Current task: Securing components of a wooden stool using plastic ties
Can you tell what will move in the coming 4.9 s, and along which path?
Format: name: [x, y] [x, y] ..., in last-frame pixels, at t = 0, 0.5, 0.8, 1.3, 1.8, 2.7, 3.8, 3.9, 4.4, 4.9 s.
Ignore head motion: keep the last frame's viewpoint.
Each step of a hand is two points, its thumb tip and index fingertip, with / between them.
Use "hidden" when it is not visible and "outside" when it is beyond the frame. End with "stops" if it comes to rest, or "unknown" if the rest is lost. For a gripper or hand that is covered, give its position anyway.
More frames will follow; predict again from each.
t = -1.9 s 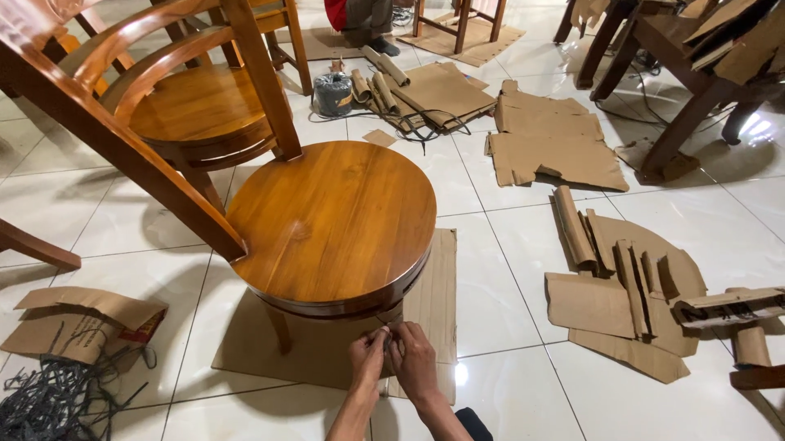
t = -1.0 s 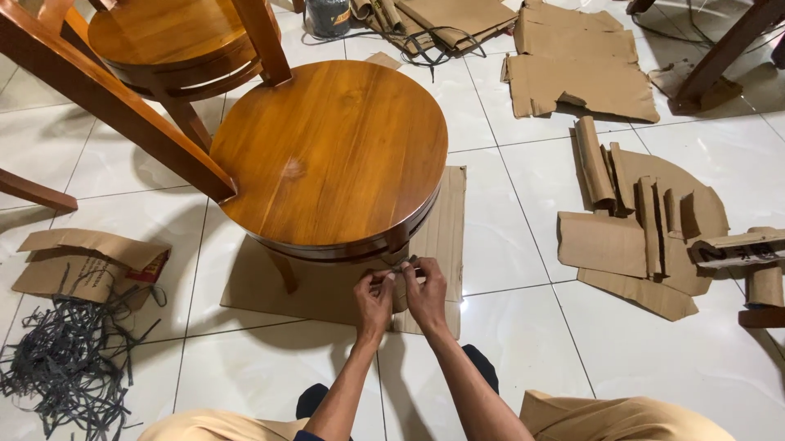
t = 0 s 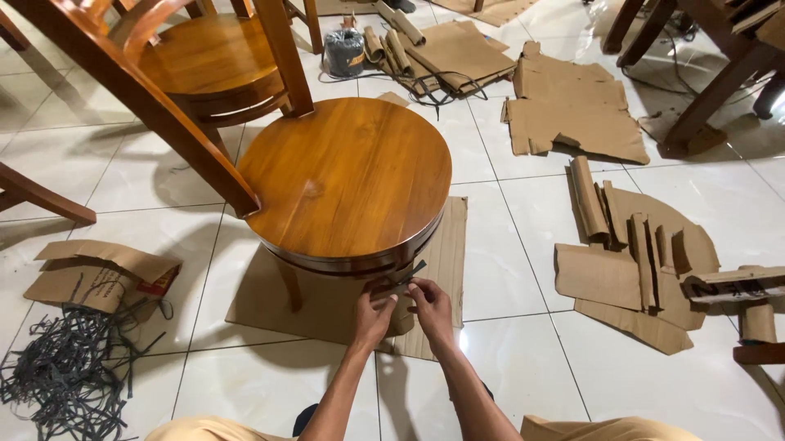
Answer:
small bunch of black plastic ties: hidden hidden hidden hidden outside [301, 365] [341, 375] [351, 379] [340, 390] [327, 386]
left hand: [398, 297]/[377, 286] [346, 337]/[331, 318] [291, 382]/[279, 376] [164, 393]/[124, 385] [14, 399]/outside [334, 331]/[333, 331] [298, 351]/[299, 347] [314, 348]/[318, 343] [328, 349]/[304, 353] [347, 338]/[359, 337]
right hand: [411, 287]/[411, 283] [360, 315]/[360, 307] [286, 365]/[279, 357] [262, 371]/[261, 364] [298, 367]/[293, 363] [399, 358]/[394, 355] [383, 369]/[375, 356] [358, 382]/[345, 354] [364, 355]/[353, 363] [380, 350]/[378, 355]

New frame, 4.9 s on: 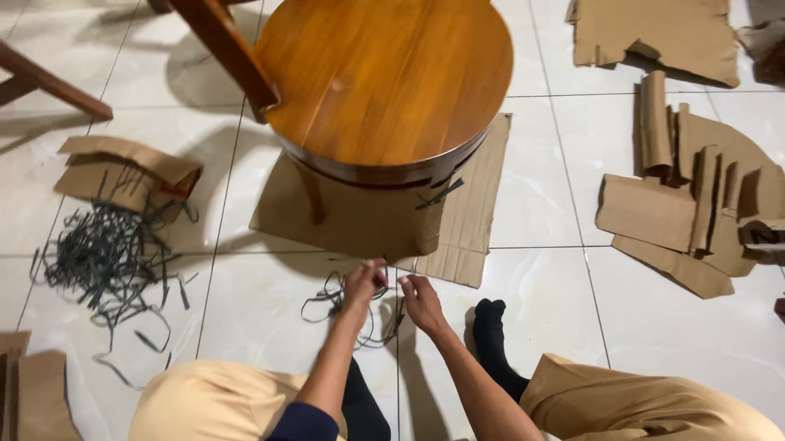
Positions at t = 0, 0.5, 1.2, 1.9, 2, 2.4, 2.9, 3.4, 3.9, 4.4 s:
black plastic tie: [392, 277] [442, 238] [438, 217] [429, 231] [428, 231] [427, 231] [428, 221] [428, 219] [431, 223] [433, 225]
left hand: [370, 262]/[383, 262] [403, 240]/[403, 241] [407, 224]/[406, 223] [412, 233]/[417, 237] [412, 235]/[419, 236] [429, 244]/[427, 247] [418, 219]/[419, 216] [422, 223]/[422, 218] [430, 224]/[431, 227] [416, 221]/[412, 227]
right hand: [404, 277]/[401, 282] [476, 236]/[473, 237] [460, 220]/[453, 215] [446, 230]/[442, 226] [437, 228]/[437, 225] [433, 235]/[426, 225] [436, 230]/[431, 223] [436, 229]/[432, 222] [439, 226]/[435, 224] [449, 221]/[449, 220]

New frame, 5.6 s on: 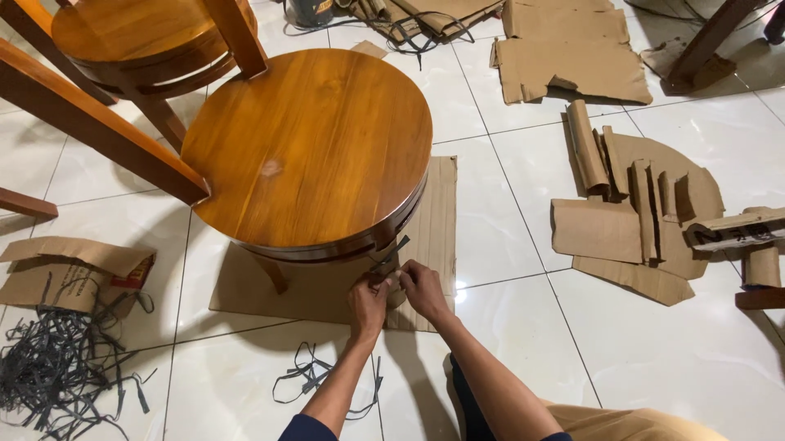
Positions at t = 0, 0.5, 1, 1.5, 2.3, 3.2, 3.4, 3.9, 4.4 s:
right hand: [402, 274]/[400, 279] [397, 278]/[396, 285] [396, 290]/[394, 293] [396, 284]/[394, 279] [390, 274]/[393, 277] [391, 279]/[389, 279] [392, 278]/[389, 278] [392, 272]/[388, 283] [404, 266]/[396, 276]

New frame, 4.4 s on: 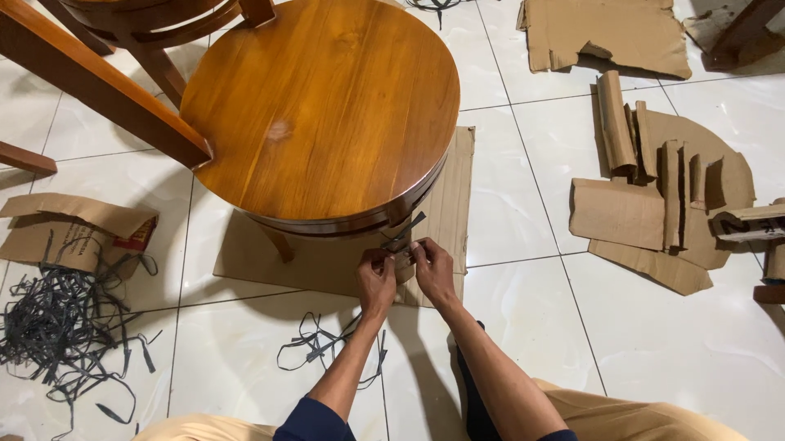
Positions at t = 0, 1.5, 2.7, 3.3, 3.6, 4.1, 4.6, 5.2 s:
black plastic tie: hidden hidden [410, 300] [424, 270] [397, 262] [393, 281] [393, 267] [397, 278]
left hand: [388, 255]/[392, 256] [372, 331]/[365, 321] [330, 290]/[321, 282] [372, 261]/[374, 252] [378, 264]/[374, 256] [381, 282]/[388, 283] [398, 293]/[399, 292] [397, 261]/[397, 270]
right hand: [418, 243]/[409, 253] [400, 307]/[398, 315] [445, 275]/[436, 276] [413, 230]/[407, 234] [415, 253]/[408, 246] [408, 278]/[395, 277] [397, 266]/[389, 277] [392, 280]/[390, 290]

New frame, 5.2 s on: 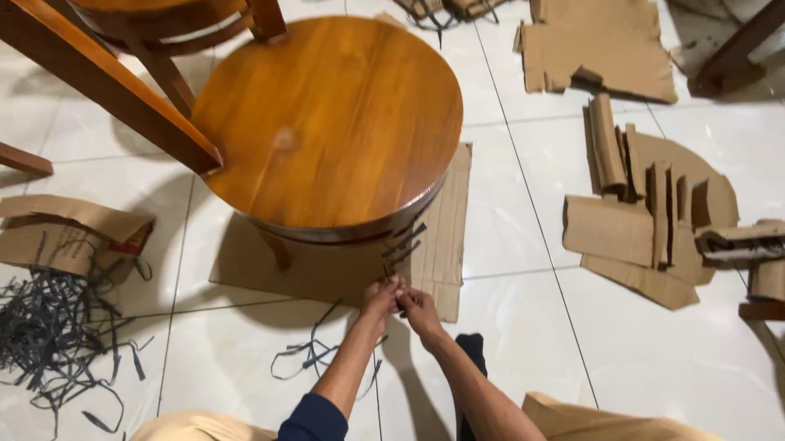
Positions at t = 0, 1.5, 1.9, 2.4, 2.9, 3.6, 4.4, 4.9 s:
black plastic tie: [399, 289] [402, 279] [397, 279] [412, 276] [409, 269] [395, 276] [405, 269] [404, 269]
left hand: [399, 272]/[398, 282] [396, 277]/[400, 277] [397, 276]/[396, 273] [393, 284]/[390, 283] [380, 278]/[382, 291] [377, 281]/[378, 284] [382, 274]/[383, 293] [396, 272]/[388, 286]
right hand: [395, 291]/[392, 301] [410, 274]/[404, 273] [400, 274]/[401, 277] [427, 270]/[423, 271] [433, 257]/[433, 258] [411, 268]/[412, 252] [419, 253]/[416, 262] [418, 255]/[412, 263]

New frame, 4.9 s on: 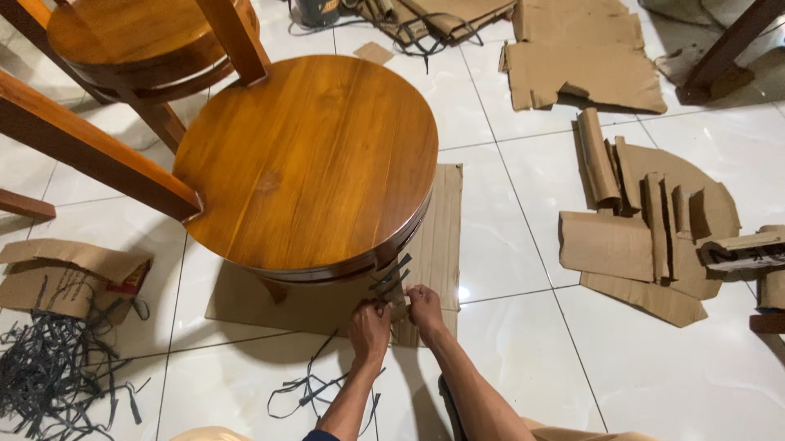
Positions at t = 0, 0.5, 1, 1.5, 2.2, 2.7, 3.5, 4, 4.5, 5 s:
left hand: [388, 305]/[382, 320] [391, 299]/[385, 305] [392, 300]/[395, 297] [398, 302]/[398, 300] [396, 301]/[396, 300] [398, 298]/[391, 306] [399, 297]/[395, 300] [399, 299]/[390, 303] stops
right hand: [410, 286]/[405, 294] [409, 290]/[403, 297] [408, 295]/[402, 301] [406, 299]/[401, 304] [408, 302]/[404, 306] [404, 303]/[401, 302] [402, 298]/[401, 299] [402, 296]/[400, 296] [398, 299]/[397, 299] [402, 309]/[395, 301]

